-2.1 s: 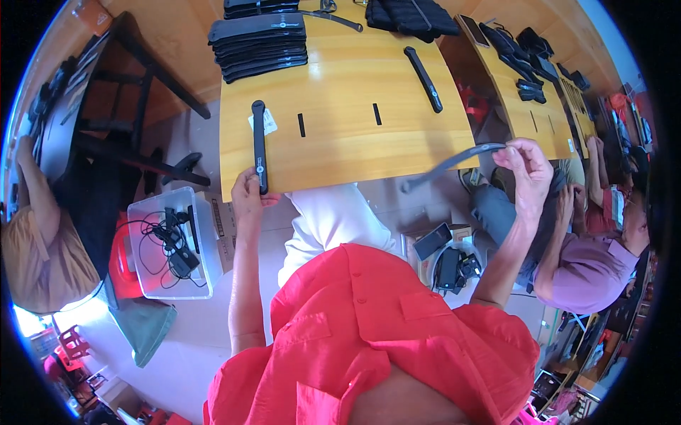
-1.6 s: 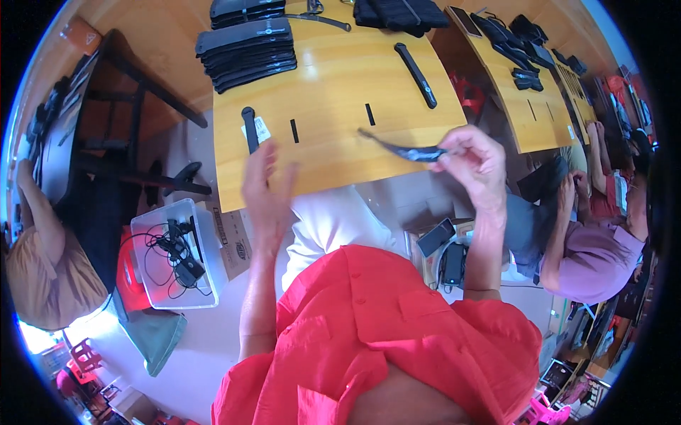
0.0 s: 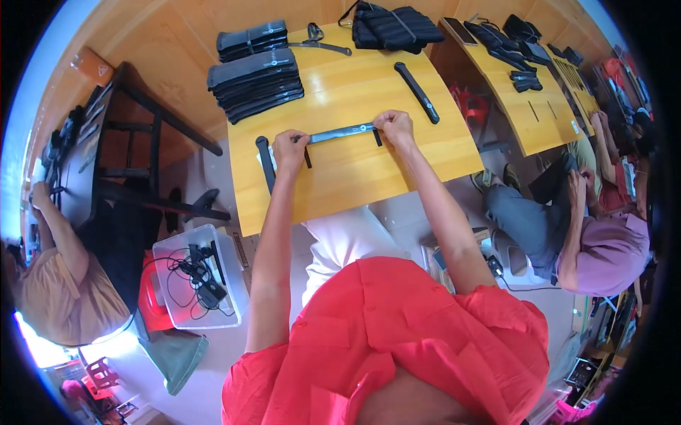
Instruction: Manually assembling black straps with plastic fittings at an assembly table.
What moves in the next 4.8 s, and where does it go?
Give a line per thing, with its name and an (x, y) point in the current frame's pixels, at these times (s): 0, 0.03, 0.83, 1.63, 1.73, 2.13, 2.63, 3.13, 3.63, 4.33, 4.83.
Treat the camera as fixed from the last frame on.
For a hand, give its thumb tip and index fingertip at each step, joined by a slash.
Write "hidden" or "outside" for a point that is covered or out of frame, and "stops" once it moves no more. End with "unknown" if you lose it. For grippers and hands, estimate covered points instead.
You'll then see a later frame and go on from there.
left hand: (306, 137)/(304, 137) (304, 137)/(303, 137) (301, 141)/(300, 141) (302, 143)/(297, 142) (302, 143)/(297, 141) (300, 142)/(291, 142) (298, 142)/(296, 143) (330, 159)/(314, 136) (319, 155)/(299, 129) (356, 395)/(413, 330) unknown
right hand: (376, 122)/(377, 122) (376, 122)/(377, 123) (376, 124)/(376, 125) (376, 126)/(376, 126) (377, 125)/(376, 125) (376, 126)/(377, 126) (377, 122)/(378, 122) (344, 154)/(347, 130) (372, 142)/(376, 117) (537, 284)/(569, 116) unknown

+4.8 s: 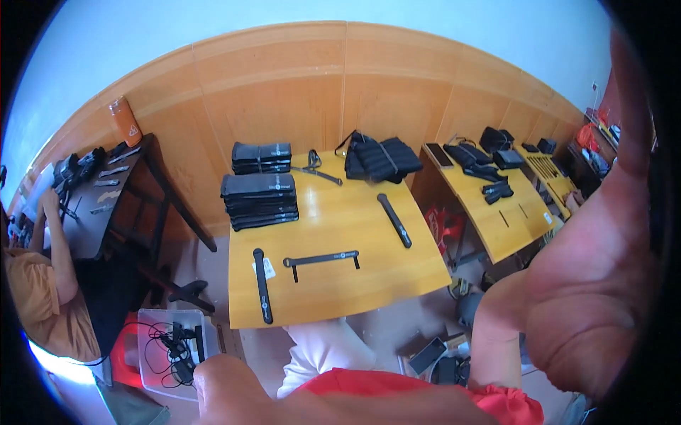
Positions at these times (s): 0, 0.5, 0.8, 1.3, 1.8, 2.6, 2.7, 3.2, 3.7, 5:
thin stack of black straps: (263, 287) (263, 287) (263, 287) (263, 287) (263, 287) (263, 287) (263, 287) (263, 287) (263, 287) (300, 248)
left hand: (304, 377)/(349, 330) outside/(348, 420) unknown
right hand: (547, 245)/(568, 80) (596, 214)/(618, 67) (601, 229)/(632, 103) (602, 262)/(640, 161) (593, 291)/(633, 214) (581, 338)/(622, 285) (580, 335)/(619, 284) (584, 336)/(616, 292) (285, 305)/(285, 287) (352, 292)/(349, 277)

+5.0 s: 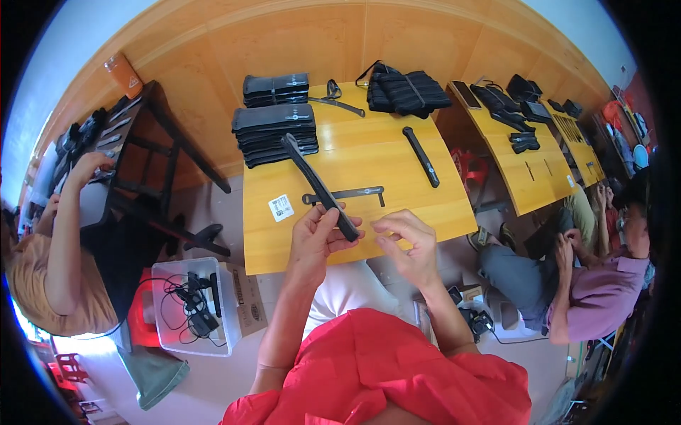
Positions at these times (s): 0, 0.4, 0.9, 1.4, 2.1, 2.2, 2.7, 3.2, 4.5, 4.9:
thin stack of black straps: (319, 187) (330, 191) (335, 193) (333, 196) (326, 198) (328, 198) (332, 202) (328, 204) (346, 272) (249, 258)
black strap with white logo: hidden hidden hidden hidden hidden hidden hidden hidden (407, 232) (465, 203)
left hand: (335, 210)/(342, 206) (359, 222)/(354, 210) (364, 226)/(360, 214) (360, 226)/(356, 213) (358, 226)/(352, 210) (359, 227)/(354, 211) (358, 237)/(356, 219) (357, 235)/(355, 217) (317, 294)/(332, 300) (238, 289)/(254, 295)
right hand: (378, 239)/(376, 222) (380, 239)/(377, 231) (384, 237)/(378, 230) (381, 240)/(376, 234) (379, 234)/(375, 230) (379, 234)/(376, 230) (379, 229)/(375, 226) (377, 246)/(370, 237) (432, 210)/(431, 213) (483, 202)/(482, 204)

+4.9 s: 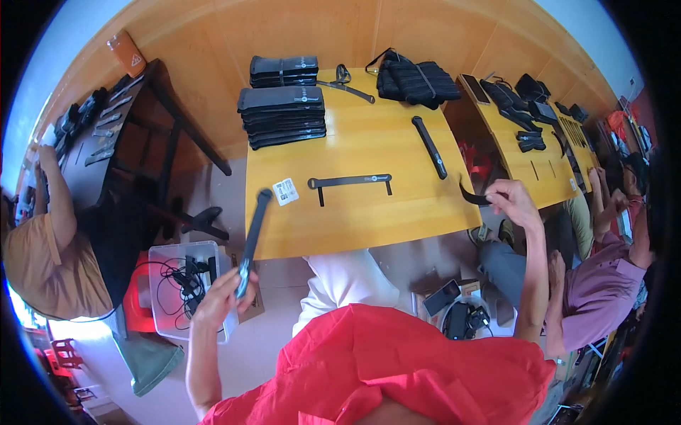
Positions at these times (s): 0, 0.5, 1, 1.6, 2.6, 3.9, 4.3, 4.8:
thin stack of black straps: (252, 242) (278, 210) stops
black strap with white logo: (471, 197) (413, 238) (377, 254) (355, 214) (348, 186) stops
left hand: (239, 274)/(255, 281) (282, 236)/(279, 231) (362, 248)/(355, 220) (315, 220)/(316, 221) (309, 191)/(306, 190) stops
right hand: (489, 196)/(488, 198) (460, 225)/(458, 223) (382, 256)/(377, 246) (400, 207)/(400, 203) (387, 183)/(387, 180) stops

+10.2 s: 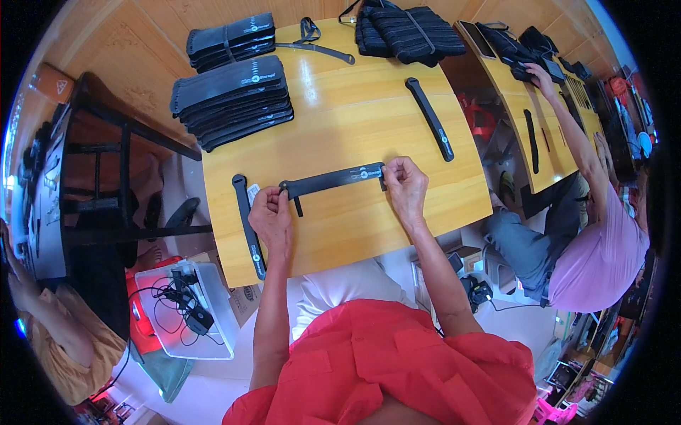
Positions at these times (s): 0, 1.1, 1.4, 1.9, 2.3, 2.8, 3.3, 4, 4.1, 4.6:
thin stack of black straps: (249, 227) (249, 227) (249, 227) (249, 227) (249, 227) (249, 227) (249, 227) (249, 227) (249, 227) (258, 249)
left hand: (283, 192)/(280, 190) (284, 185)/(280, 184) (278, 182)/(277, 180) (304, 199)/(280, 174) (316, 207)/(289, 180) (310, 209)/(296, 182) (311, 208)/(296, 182) (255, 268)/(248, 254) (240, 284)/(236, 272) (261, 283)/(271, 273)

